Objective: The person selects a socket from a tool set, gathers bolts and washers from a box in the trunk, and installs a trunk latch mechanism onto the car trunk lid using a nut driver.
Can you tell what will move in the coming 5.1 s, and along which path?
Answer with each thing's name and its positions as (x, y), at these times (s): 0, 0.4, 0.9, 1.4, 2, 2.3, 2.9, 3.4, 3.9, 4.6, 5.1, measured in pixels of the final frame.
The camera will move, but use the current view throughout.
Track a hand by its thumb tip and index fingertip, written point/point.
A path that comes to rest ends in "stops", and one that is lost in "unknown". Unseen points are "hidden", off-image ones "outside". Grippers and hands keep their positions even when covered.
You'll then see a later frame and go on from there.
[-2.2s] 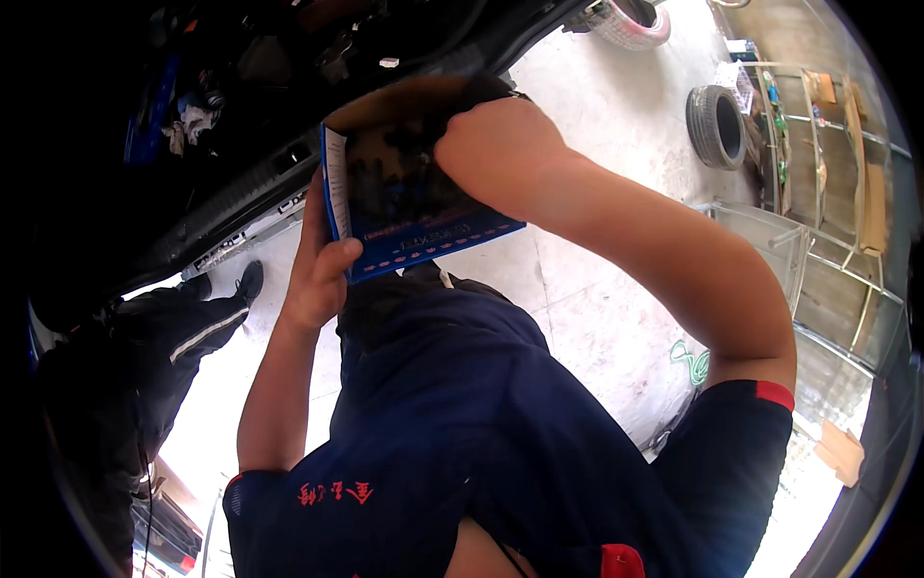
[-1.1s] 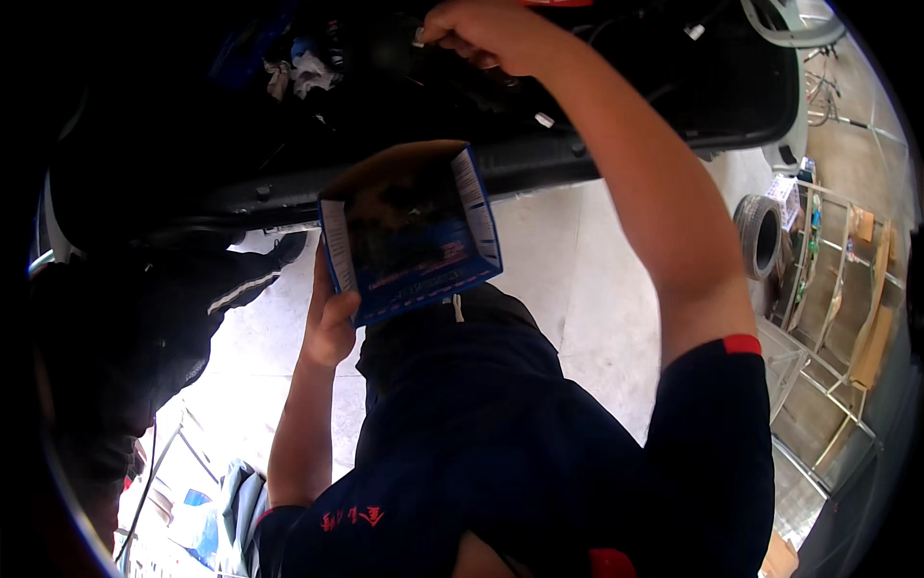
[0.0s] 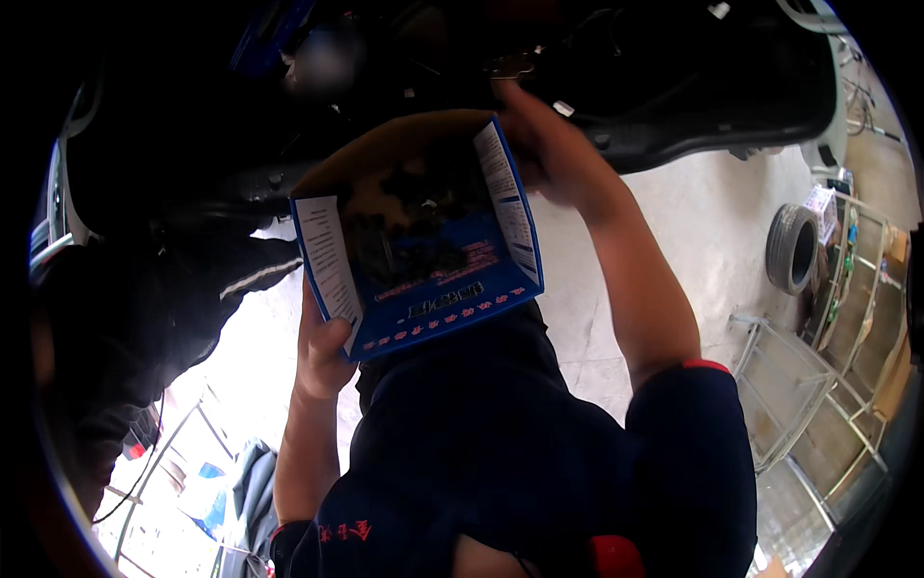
blue cardboard parts box: (416, 234) (564, 322) (634, 337) (624, 351) (623, 319) (615, 343) (623, 354) (612, 346) (618, 342) (607, 343) (599, 320)
left hand: (336, 325)/(350, 248) (481, 381)/(456, 249) (606, 356)/(619, 267) (619, 266)/(617, 260) (675, 300)/(683, 296) (637, 302)/(637, 298) (601, 320)/(615, 296) (558, 297)/(574, 273) (583, 289)/(597, 266) (570, 269)/(582, 253) (659, 313)/(669, 316)
right hand: (488, 97)/(465, 136) (667, 372)/(605, 296) (690, 396)/(639, 349) (677, 382)/(624, 343) (670, 359)/(620, 324) (671, 372)/(618, 330) (666, 389)/(610, 343) (656, 391)/(602, 345) (662, 383)/(604, 334) (656, 374)/(604, 323) (645, 360)/(596, 314)

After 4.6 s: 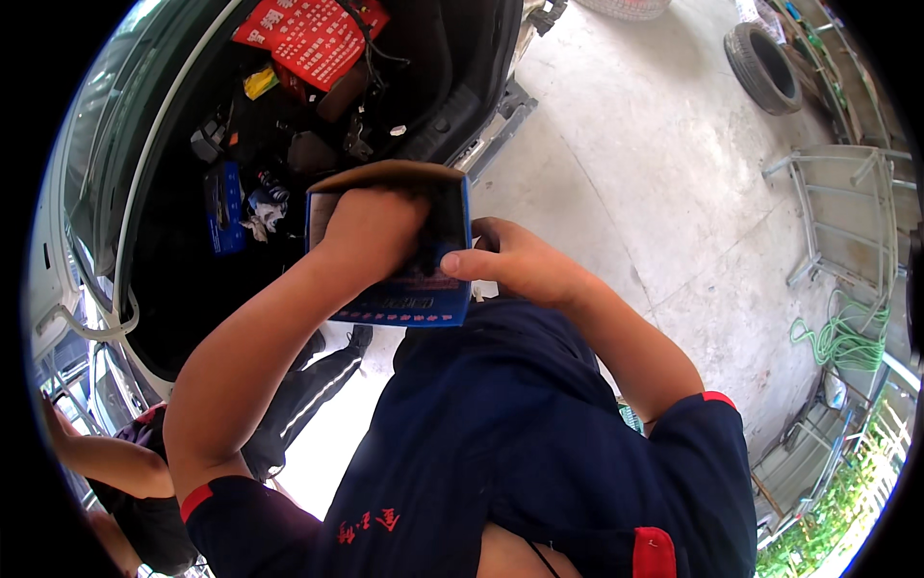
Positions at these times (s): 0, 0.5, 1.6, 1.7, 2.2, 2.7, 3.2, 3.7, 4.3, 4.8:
blue cardboard parts box: (419, 263) (427, 251) (401, 271) (398, 273) (370, 206) (264, 234) (253, 260) (209, 263) (233, 281) (234, 279)
handful of bolts and washers: hidden (409, 224) hidden hidden hidden hidden hidden hidden hidden (306, 320)
left hand: (406, 233)/(407, 217) (413, 213)/(429, 208) (439, 239)/(430, 228) (436, 236)/(425, 228) (311, 262)/(310, 265) (275, 355)/(282, 344) (290, 360)/(297, 350) (315, 382)/(315, 376) (323, 375)/(323, 369) (298, 314)/(303, 302)
right hand: (451, 258)/(451, 252) (464, 255)/(461, 250) (437, 272)/(437, 263) (435, 269)/(440, 257) (403, 208)/(425, 214) (273, 232)/(285, 227) (253, 255)/(271, 242) (210, 260)/(221, 251) (236, 277)/(250, 271) (270, 210)/(262, 240)

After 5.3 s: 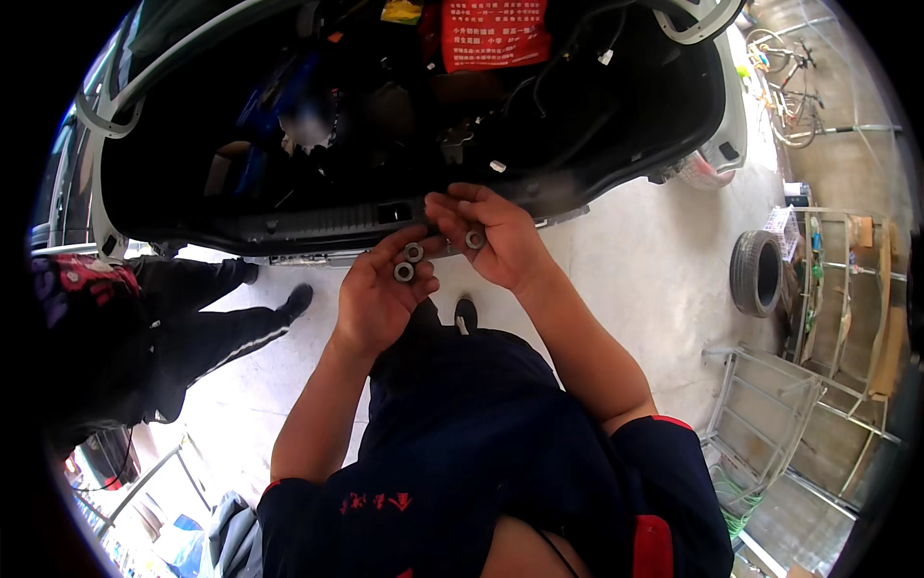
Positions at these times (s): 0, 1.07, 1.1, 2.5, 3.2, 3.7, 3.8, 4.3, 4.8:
handful of bolts and washers: (409, 263) (400, 178) (404, 177) (413, 158) (456, 155) (440, 185) (443, 185) (459, 183) (474, 181)
bolt with washer: (475, 238) hidden hidden (465, 168) hidden hidden hidden (564, 222) hidden
left hand: (384, 248)/(421, 225) (395, 164)/(422, 151) (395, 160)/(423, 150) (405, 151)/(416, 163) (453, 177)/(449, 169) (433, 184)/(434, 201) (442, 186)/(441, 204) (440, 151)/(426, 165) (466, 165)/(483, 173)
right hand: (468, 201)/(451, 187) (418, 163)/(417, 162) (419, 164)/(417, 164) (479, 133)/(454, 138) (477, 128)/(457, 129) (448, 183)/(452, 187) (465, 186)/(468, 190) (567, 221)/(564, 228) (483, 166)/(487, 167)

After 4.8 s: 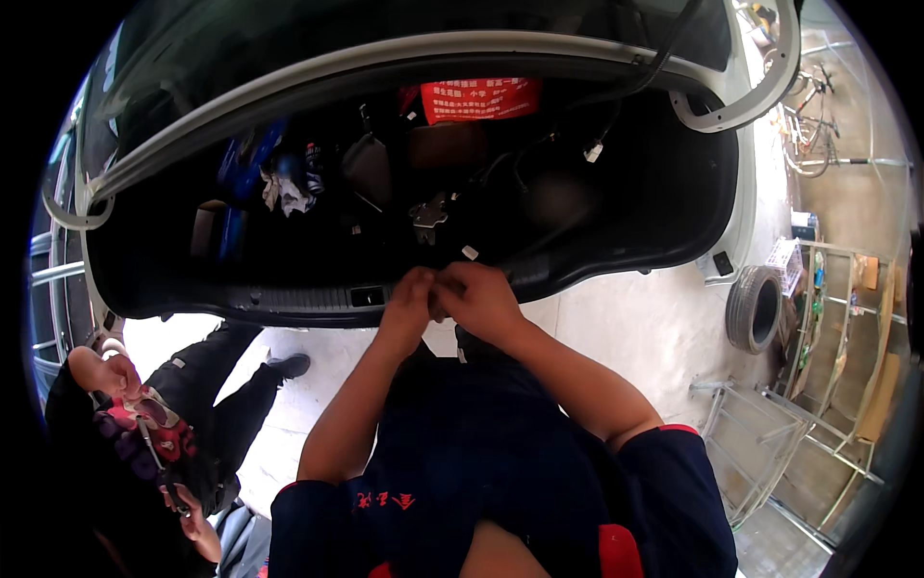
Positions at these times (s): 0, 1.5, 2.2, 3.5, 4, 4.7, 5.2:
trunk latch mechanism: (427, 217) (427, 217) (427, 217) (427, 217) (466, 217) outside outside
black-handled nut driver: (370, 197) (370, 197) (370, 197) (389, 181) (374, 249) (357, 495) (425, 493)
handful of bolts and washers: (433, 296) (387, 293) (376, 287) (324, 341) (348, 320) (307, 380) (247, 487)
left hand: (426, 275)/(445, 281) (394, 305)/(386, 285) (372, 283)/(379, 292) (322, 334)/(330, 343) (340, 318)/(347, 326) outside (234, 482)/(264, 487)
right hand: (439, 288)/(446, 283) (400, 268)/(379, 259) (379, 289)/(380, 284) (389, 205)/(388, 204) (466, 205)/(482, 216) (297, 486)/(318, 508) (369, 464)/(391, 495)

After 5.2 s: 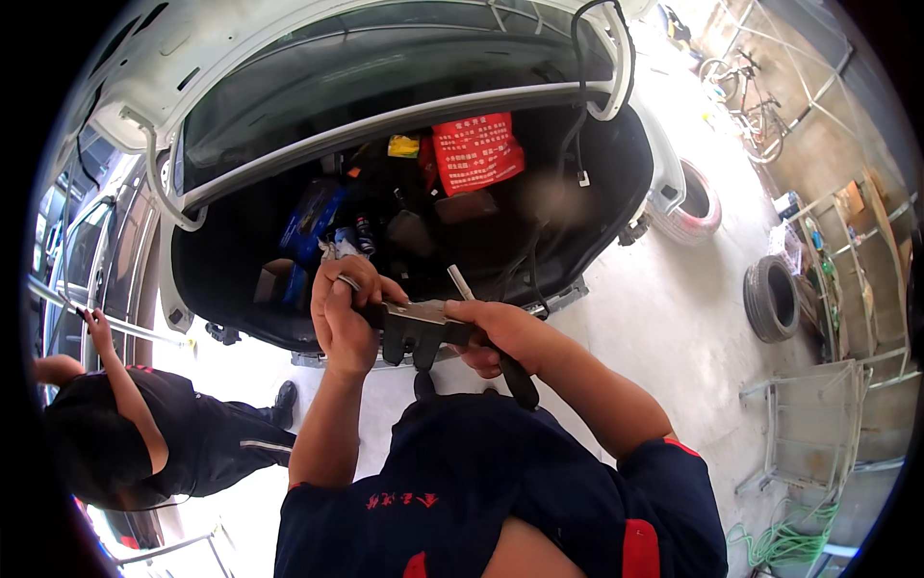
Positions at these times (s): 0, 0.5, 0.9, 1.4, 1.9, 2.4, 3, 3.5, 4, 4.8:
trunk latch mechanism: (416, 328) (316, 232) (290, 238) (230, 221) (318, 217) (351, 209) (363, 221) (338, 152) (314, 119) (383, 209)
black-handled nut driver: (494, 340) (447, 336) (460, 309) (433, 219) (415, 204) (396, 231) (398, 235) (421, 245) (413, 233) (440, 286)
handful of bolts and washers: (348, 282) (290, 201) (298, 211) (349, 226) (356, 221) (348, 203) (353, 206) (255, 124) (211, 92) (207, 282)
bolt with washer: hidden hidden hidden hidden hidden (368, 208) (373, 212) (391, 174) (392, 116) (422, 188)
left hand: (340, 274)/(364, 279) (292, 203)/(304, 201) (297, 211)/(307, 210) (344, 218)/(358, 229) (349, 208)/(359, 227) (341, 191)/(355, 210) (347, 196)/(363, 210) (262, 126)/(275, 116) (271, 133)/(251, 116) (195, 302)/(223, 249)
right hand: (447, 297)/(464, 344) (429, 313)/(411, 316) (427, 285)/(417, 285) (371, 233)/(379, 225) (371, 234)/(386, 215) (407, 228)/(398, 223) (404, 237)/(382, 199) (419, 228)/(405, 183) (410, 163)/(395, 143) (445, 240)/(423, 231)

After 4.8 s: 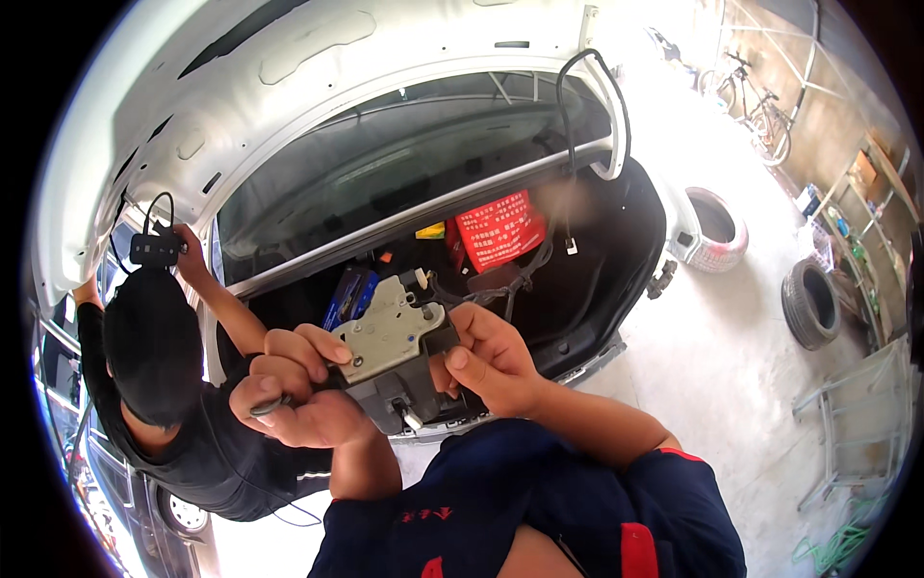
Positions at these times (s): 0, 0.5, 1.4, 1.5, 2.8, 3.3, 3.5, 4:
trunk latch mechanism: (393, 347) (390, 389) (384, 344) (386, 337) (326, 238) (235, 86) (234, 61) (215, 64)
black-handled nut driver: (462, 383) (456, 420) (450, 349) (447, 344) (390, 266) (294, 127) (299, 99) (284, 91)
handful of bolts and washers: (266, 406) (281, 405) (367, 305) (379, 296) hidden hidden hidden hidden
bolt with washer: (429, 312) (433, 365) hidden hidden hidden (247, 34) hidden hidden
left hand: (258, 420)/(274, 381) (268, 420)/(290, 390) (345, 301)/(370, 300) (361, 295)/(382, 295) (249, 274)/(252, 228) (222, 126)/(193, 109) (202, 112)/(184, 88) (176, 116)/(164, 80)
right hand: (453, 356)/(436, 347) (462, 434)/(428, 424) (449, 375)/(452, 376) (446, 372)/(450, 373) (378, 298)/(379, 307) (277, 138)/(280, 164) (281, 114)/(282, 138) (267, 104)/(269, 127)

